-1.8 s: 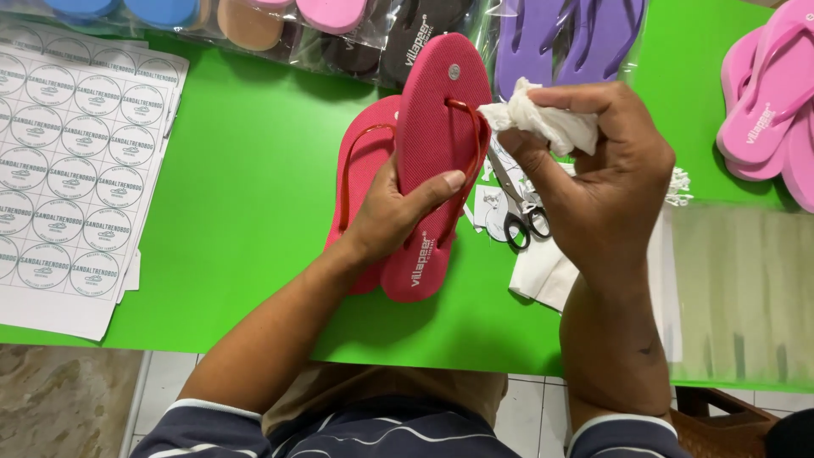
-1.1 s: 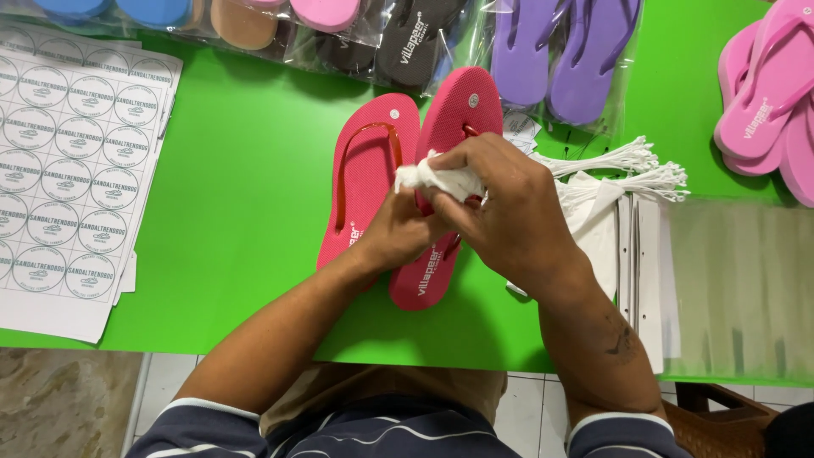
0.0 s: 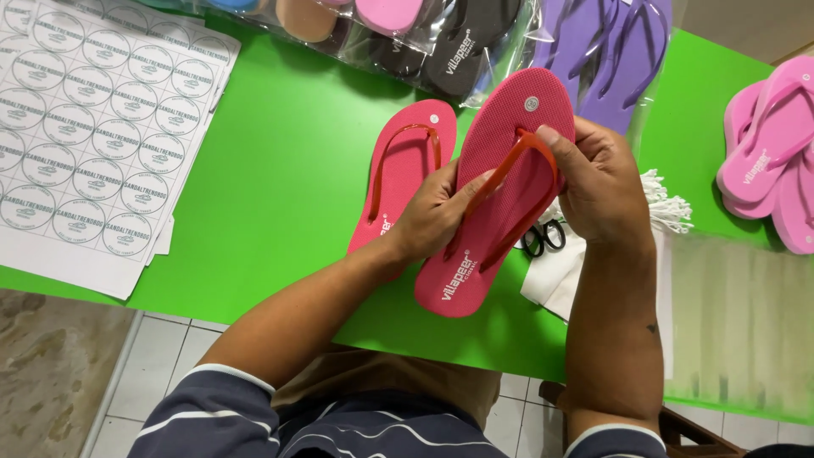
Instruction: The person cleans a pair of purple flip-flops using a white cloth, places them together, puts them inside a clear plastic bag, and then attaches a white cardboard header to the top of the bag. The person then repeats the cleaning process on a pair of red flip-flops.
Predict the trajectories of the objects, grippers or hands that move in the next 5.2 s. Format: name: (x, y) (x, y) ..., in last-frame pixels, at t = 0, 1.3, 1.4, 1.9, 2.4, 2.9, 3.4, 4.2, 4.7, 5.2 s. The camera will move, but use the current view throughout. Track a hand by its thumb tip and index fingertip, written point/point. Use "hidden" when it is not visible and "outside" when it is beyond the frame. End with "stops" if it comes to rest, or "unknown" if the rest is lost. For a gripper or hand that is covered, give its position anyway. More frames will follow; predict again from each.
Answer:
red flip-flop: (496, 191) (468, 203) (459, 207) (453, 211) stops
red flip-flop: (402, 188) (382, 205) stops
thin black loop fastener: hidden hidden hidden hidden hidden hidden hidden (651, 143) (483, 166) (436, 193)
left hand: (490, 170)/(500, 187) (373, 151)/(375, 142) (378, 157)/(375, 139) (398, 183)/(376, 135) (409, 241)/(388, 130) (407, 153)/(375, 112) (405, 151)/(374, 110) (395, 140)/(374, 109) (410, 162)/(410, 155) (413, 195)/(411, 186)
right hand: (545, 136)/(529, 132) (491, 224)/(516, 165) (480, 225)/(505, 176) (459, 250)/(482, 189) (476, 247)/(501, 191) (610, 169)/(607, 164) (585, 173)/(582, 176) (636, 142)/(666, 127) (495, 181)/(496, 175) (448, 192)/(452, 196)

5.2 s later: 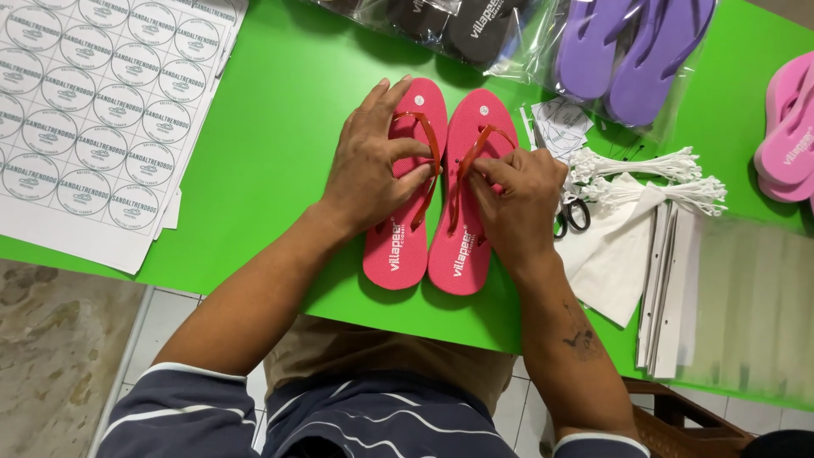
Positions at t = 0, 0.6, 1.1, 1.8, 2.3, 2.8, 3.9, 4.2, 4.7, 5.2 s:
left hand: (431, 170)/(429, 161) (426, 164)/(420, 161) (447, 157)/(446, 153) (447, 156)/(451, 150) (447, 158)/(452, 151) (447, 156)/(451, 155) (445, 155)/(447, 158) (451, 159)/(449, 153) (466, 199)/(468, 142) (450, 190)/(453, 132)
right hand: (468, 167)/(472, 172) (463, 173)/(468, 174) (481, 161)/(493, 167) (460, 163)/(465, 158) (458, 164)/(462, 158) (458, 161)/(458, 158) (455, 161)/(455, 161) (458, 161)/(460, 158) (567, 144)/(559, 142) (671, 241)/(701, 237)

